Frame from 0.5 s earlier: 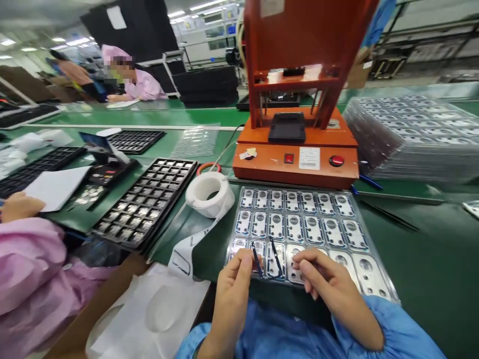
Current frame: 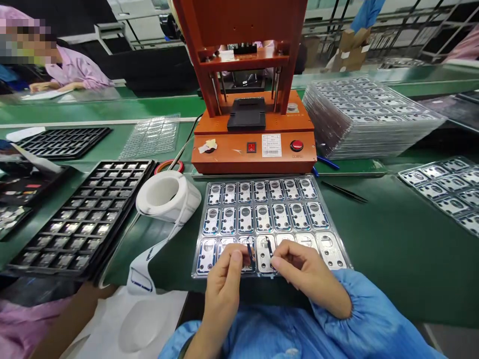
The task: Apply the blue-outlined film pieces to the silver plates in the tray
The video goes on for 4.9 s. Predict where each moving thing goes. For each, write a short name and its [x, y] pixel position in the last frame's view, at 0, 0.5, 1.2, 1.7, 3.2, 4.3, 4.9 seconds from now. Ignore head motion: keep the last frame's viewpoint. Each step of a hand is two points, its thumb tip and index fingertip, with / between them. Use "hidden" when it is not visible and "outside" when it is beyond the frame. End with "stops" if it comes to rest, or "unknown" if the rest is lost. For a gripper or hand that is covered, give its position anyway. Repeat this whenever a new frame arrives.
blue-outlined film piece: [260, 253] [272, 251] [266, 253] [266, 251] [267, 251] [268, 248] [264, 246]
silver plate: [265, 253] [265, 253] [265, 253] [265, 253] [265, 253] [267, 247] [265, 243]
left hand: [238, 253]/[248, 254] [249, 252]/[256, 254] [257, 259]/[259, 265] [258, 259]/[260, 263] [259, 259]/[261, 261] [258, 262]/[260, 261] [252, 260]/[255, 244]
right hand: [270, 259]/[277, 268] [283, 256]/[287, 267] [278, 259]/[281, 270] [276, 257]/[277, 268] [278, 260]/[276, 268] [280, 259]/[280, 261] [277, 258]/[277, 261]

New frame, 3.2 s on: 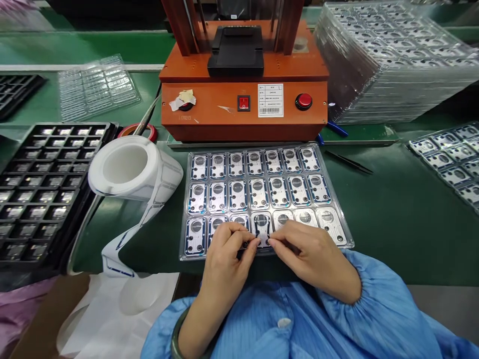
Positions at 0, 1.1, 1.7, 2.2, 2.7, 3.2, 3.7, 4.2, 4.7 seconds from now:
blue-outlined film piece: [262, 230] [263, 228] [260, 227] [257, 229] [253, 234] [251, 242] [250, 246] [249, 251] [249, 252]
silver plate: [261, 229] [262, 226] [260, 223] [257, 227] [253, 234] [251, 243] [251, 247] [250, 252] [250, 252]
left hand: [253, 239]/[255, 241] [252, 243]/[254, 243] [246, 243]/[248, 226] [247, 242]/[246, 227] [243, 240]/[245, 241] [238, 241]/[241, 252] [230, 244]/[247, 242] [234, 244]/[244, 254] [233, 246]/[245, 251]
right hand: [274, 240]/[271, 247] [277, 240]/[277, 242] [274, 240]/[275, 244] [271, 241]/[271, 243] [268, 246]/[269, 250] [266, 256]/[268, 262] [266, 258]/[269, 264] [264, 263]/[268, 268] [264, 264]/[268, 269]

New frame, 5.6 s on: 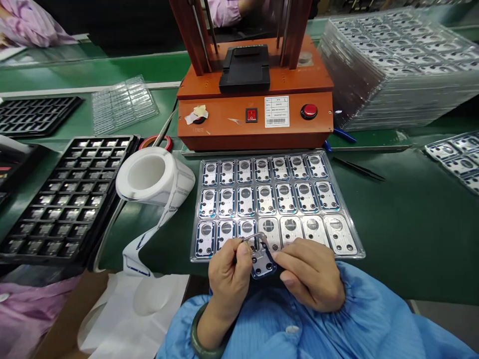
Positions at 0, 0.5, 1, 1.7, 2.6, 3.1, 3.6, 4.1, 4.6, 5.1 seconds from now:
blue-outlined film piece: [260, 255] [255, 255] [259, 256] [269, 264] [274, 274] [268, 269] [257, 253] [261, 244] [268, 238] [268, 238]
silver plate: [260, 256] [255, 255] [259, 256] [269, 264] [274, 274] [268, 269] [257, 253] [261, 244] [268, 238] [268, 238]
left hand: [242, 245]/[249, 256] [237, 243]/[245, 256] [244, 246]/[251, 258] [253, 246]/[257, 268] [263, 253]/[262, 271] [252, 247]/[254, 268] [242, 239]/[248, 256] [250, 233]/[253, 249] [242, 242]/[242, 254] [132, 279]/[109, 288]
right hand: [283, 277]/[271, 262] [273, 264]/[268, 254] [270, 259]/[275, 266] [277, 252]/[284, 265] [271, 247]/[281, 261] [276, 248]/[279, 260] [276, 272]/[284, 275] [289, 246]/[284, 245] [279, 252]/[275, 255] [272, 259]/[269, 260]

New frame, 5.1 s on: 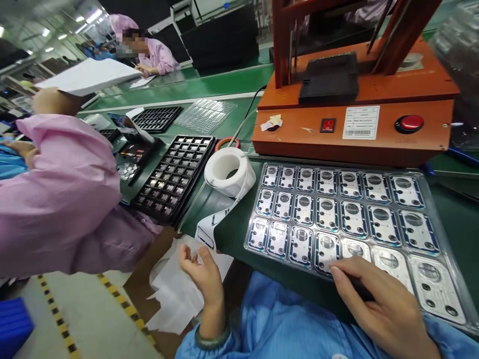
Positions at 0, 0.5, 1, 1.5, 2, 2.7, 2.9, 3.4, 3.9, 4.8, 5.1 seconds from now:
blue-outlined film piece: [205, 235] [214, 238] [213, 248] [202, 240] [184, 245] [296, 245] [333, 250] [370, 258] [369, 259] [361, 254] [360, 253]
white backing strip of film roll: [216, 218] [221, 219] [221, 227] [218, 222] [212, 215] stops
left hand: [203, 243]/[187, 244] [213, 234]/[200, 236] [210, 248]/[202, 252] [196, 242]/[198, 243] [179, 250]/[175, 253] [281, 242]/[279, 237] [312, 242]/[310, 239] [309, 239]/[315, 219] [344, 254]/[340, 262] [349, 259]/[349, 264] [349, 259]/[350, 264]
right hand: [335, 274]/[333, 273] [333, 273]/[329, 271] [334, 275]/[329, 272] [338, 278]/[333, 276] [339, 278]/[335, 277] [349, 271]/[340, 266] [359, 265]/[348, 258] [386, 268]/[390, 282] [384, 273]/[389, 287] [375, 268]/[375, 283] [373, 268]/[376, 283]

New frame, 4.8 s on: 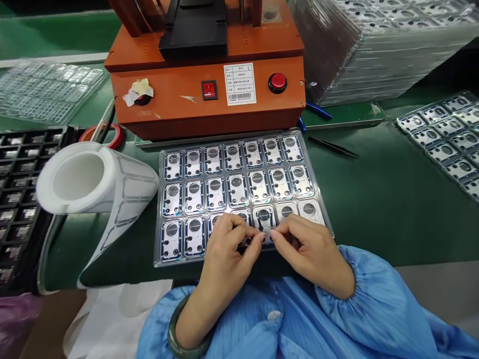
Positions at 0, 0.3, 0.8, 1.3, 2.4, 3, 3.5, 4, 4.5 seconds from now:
blue-outlined film piece: [264, 225] [264, 224] [264, 224] [264, 223] [266, 227] [265, 231] [265, 228] [263, 215] [248, 214]
silver plate: [264, 223] [264, 223] [264, 223] [264, 223] [264, 223] [264, 223] [264, 223] [263, 209] [249, 210]
left hand: [258, 233]/[259, 237] [258, 233]/[260, 237] [258, 234]/[260, 236] [258, 232]/[259, 234] [258, 236]/[258, 235] [261, 248]/[257, 240] [259, 239]/[256, 238] [235, 239]/[244, 228] [242, 229]/[245, 217]
right hand: [276, 232]/[278, 244] [275, 232]/[279, 244] [275, 232]/[279, 244] [275, 232]/[276, 243] [279, 239]/[282, 244] [275, 242]/[283, 248] [277, 242]/[278, 240] [277, 233]/[278, 233] [264, 231]/[264, 234]

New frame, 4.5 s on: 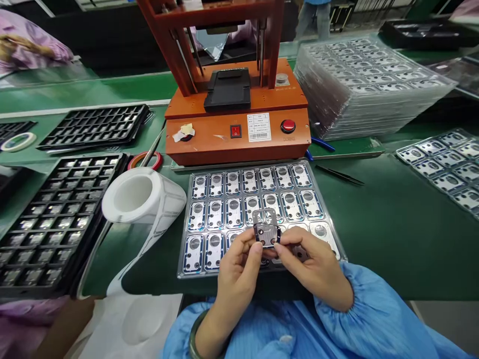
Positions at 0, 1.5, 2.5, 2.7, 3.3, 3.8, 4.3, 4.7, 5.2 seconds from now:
blue-outlined film piece: [266, 230] [257, 250] [256, 254] [258, 257] [257, 261] [270, 277] [272, 281] [270, 277] [255, 254]
silver plate: [266, 227] [258, 250] [257, 255] [259, 258] [258, 261] [271, 277] [272, 281] [270, 277] [255, 254]
left hand: [261, 243]/[262, 233] [244, 246]/[251, 250] [237, 248]/[247, 250] [239, 246]/[247, 249] [243, 250]/[250, 259] [260, 258]/[263, 271] [265, 257]/[267, 275] [258, 255]/[261, 269] [240, 243]/[247, 252]
right hand: [280, 246]/[280, 249] [274, 262]/[274, 269] [278, 275]/[268, 268] [279, 273]/[268, 255] [269, 265]/[276, 276] [272, 255]/[279, 269] [270, 255]/[281, 270] [271, 256]/[276, 270] [270, 274]/[279, 278]

